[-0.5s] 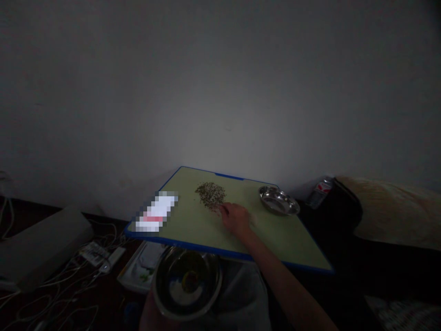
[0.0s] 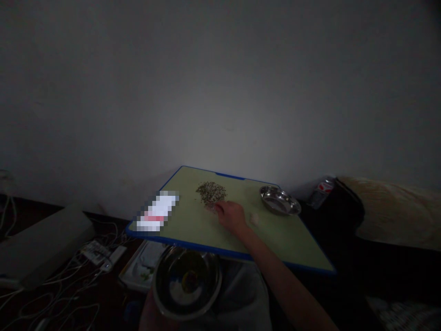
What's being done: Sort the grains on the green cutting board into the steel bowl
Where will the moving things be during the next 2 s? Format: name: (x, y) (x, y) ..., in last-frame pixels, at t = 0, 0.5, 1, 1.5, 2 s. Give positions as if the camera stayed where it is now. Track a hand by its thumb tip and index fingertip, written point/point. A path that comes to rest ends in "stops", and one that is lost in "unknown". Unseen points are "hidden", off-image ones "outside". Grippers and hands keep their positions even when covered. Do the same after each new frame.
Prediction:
clear pinkish plastic scraper: (213, 208) (209, 208) (209, 220) (208, 212) (207, 224)
right hand: (217, 207)/(216, 208) (216, 208)/(212, 209) (221, 223)/(212, 222) (217, 215)/(212, 216) (219, 226)/(209, 225)

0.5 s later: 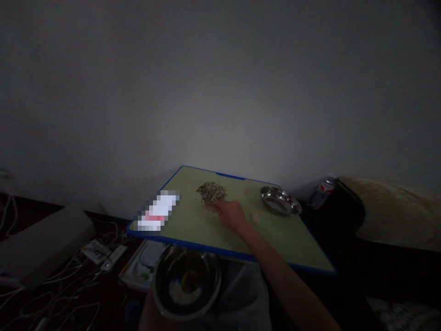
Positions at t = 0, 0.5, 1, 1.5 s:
clear pinkish plastic scraper: (209, 208) (210, 220) (209, 212) (207, 223)
left hand: (181, 303)/(168, 287) (190, 301)/(177, 285) (185, 301)/(169, 287) (183, 301)/(170, 286)
right hand: (216, 208)/(212, 209) (221, 223)/(212, 222) (217, 215)/(212, 216) (220, 226)/(210, 225)

